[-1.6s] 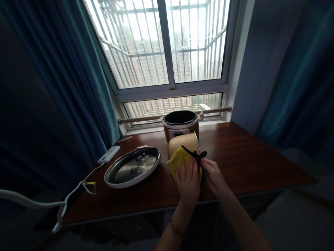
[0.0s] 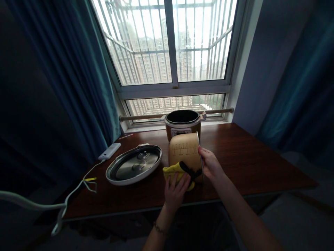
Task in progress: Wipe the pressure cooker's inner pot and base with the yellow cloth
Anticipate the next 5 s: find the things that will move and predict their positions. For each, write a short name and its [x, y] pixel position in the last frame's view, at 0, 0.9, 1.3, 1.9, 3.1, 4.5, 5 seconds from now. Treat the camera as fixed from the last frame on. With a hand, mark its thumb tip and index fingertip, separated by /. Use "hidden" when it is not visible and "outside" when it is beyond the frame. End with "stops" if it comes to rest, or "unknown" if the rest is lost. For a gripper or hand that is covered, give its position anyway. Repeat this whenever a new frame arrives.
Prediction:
yellow cloth with black trim: [180, 174] [173, 170] [176, 160] [175, 159] [178, 164] [175, 185] [177, 163]
left hand: [182, 184]/[190, 176] [170, 165]/[169, 158] [181, 170]/[181, 157] [177, 166]/[175, 152] [182, 176]/[182, 163] [173, 176]/[171, 170] [179, 172]/[177, 160]
right hand: [197, 147]/[193, 149] [203, 173]/[198, 174] [202, 155]/[197, 156] [200, 152]/[196, 153] [202, 154]/[197, 156] [205, 171]/[200, 168] [202, 152]/[199, 153]

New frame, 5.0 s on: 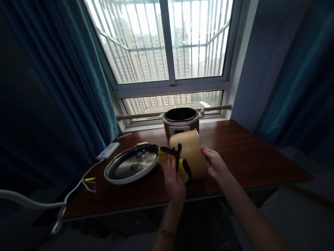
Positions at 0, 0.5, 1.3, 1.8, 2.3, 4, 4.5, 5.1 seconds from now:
yellow cloth with black trim: [175, 160] [189, 157] [173, 172] [174, 173] [174, 178] [172, 172] [186, 153] [173, 162]
left hand: [178, 170]/[175, 157] [198, 170]/[202, 158] [172, 164]/[172, 159] [173, 167]/[173, 161] [176, 179]/[168, 168] [168, 167]/[165, 159] [194, 165]/[199, 153] [173, 166]/[168, 156]
right hand: [200, 149]/[197, 150] [200, 146]/[198, 148] [201, 145]/[197, 145] [208, 167]/[203, 164] [203, 161]/[198, 160] [196, 145]/[195, 148] [195, 137]/[194, 139] [194, 136]/[194, 140]

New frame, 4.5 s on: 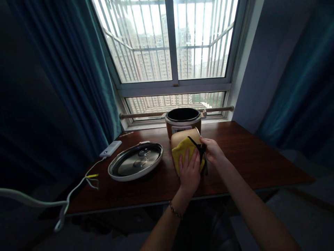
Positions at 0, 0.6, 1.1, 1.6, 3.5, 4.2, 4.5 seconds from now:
gold inner pot: [188, 151] [188, 151] [188, 151] [189, 156] [206, 159] [197, 169] [193, 174]
yellow cloth with black trim: [188, 153] [175, 161] [175, 167] [175, 154] [177, 179] [164, 186] [164, 186]
left hand: [196, 164]/[201, 153] [175, 165]/[170, 155] [173, 164]/[170, 157] [182, 162]/[182, 151] [179, 170]/[182, 164] [161, 177]/[161, 167] [164, 176]/[161, 167]
right hand: [197, 137]/[197, 139] [197, 136]/[197, 140] [204, 158]/[201, 154] [202, 155]/[199, 153] [232, 159]/[229, 158] [229, 179]/[222, 172] [219, 184]/[214, 179]

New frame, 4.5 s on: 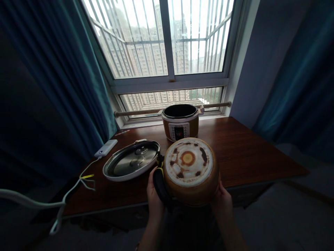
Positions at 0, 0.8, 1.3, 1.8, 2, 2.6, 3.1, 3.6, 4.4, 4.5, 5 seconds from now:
yellow cloth with black trim: [161, 185] [171, 175] [172, 176] [167, 183] [169, 193] [223, 114] [203, 155] [202, 172] [197, 150] [190, 147] [191, 144]
left hand: [161, 175]/[158, 166] [165, 167]/[165, 162] [167, 170]/[165, 164] [160, 176]/[154, 173] [162, 185]/[157, 180] [175, 166]/[171, 155] [183, 179]/[184, 166] [180, 178]/[184, 167] stops

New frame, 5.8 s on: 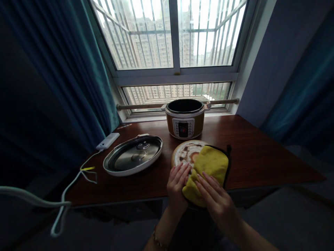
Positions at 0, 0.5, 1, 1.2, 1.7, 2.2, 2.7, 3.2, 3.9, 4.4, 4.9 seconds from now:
yellow cloth with black trim: [208, 173] [221, 167] [202, 152] [194, 161] [190, 172] [205, 175] [183, 163] [184, 152] [185, 146] [184, 162] [181, 183]
left hand: [185, 178]/[190, 167] [187, 179]/[192, 167] [188, 179]/[192, 167] [169, 180]/[176, 174] [202, 182]/[197, 163] [227, 193]/[221, 173] [184, 176]/[189, 166] [192, 151]/[194, 141] [191, 140]/[194, 140] unknown
right hand: [205, 196]/[195, 184] [224, 187]/[222, 174] [200, 155]/[196, 154] [188, 176]/[182, 177] [220, 163]/[214, 153] [223, 157]/[220, 148] stops

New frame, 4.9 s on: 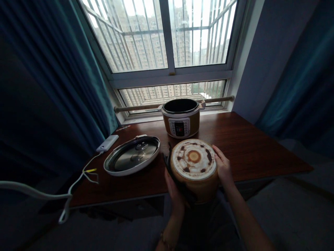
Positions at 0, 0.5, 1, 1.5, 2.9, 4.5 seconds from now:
yellow cloth with black trim: [177, 180] [200, 179] [202, 182] [201, 178] [190, 166] [216, 182]
left hand: [171, 178]/[167, 166] [210, 195]/[213, 181] [183, 176]/[183, 163] [178, 168]/[163, 158] [178, 169]/[169, 158] [177, 170]/[169, 159]
right hand: [214, 154]/[212, 146] [215, 154]/[212, 147] [216, 152]/[214, 145] [194, 190]/[190, 178] [178, 162]/[172, 152] [216, 183]/[219, 168]

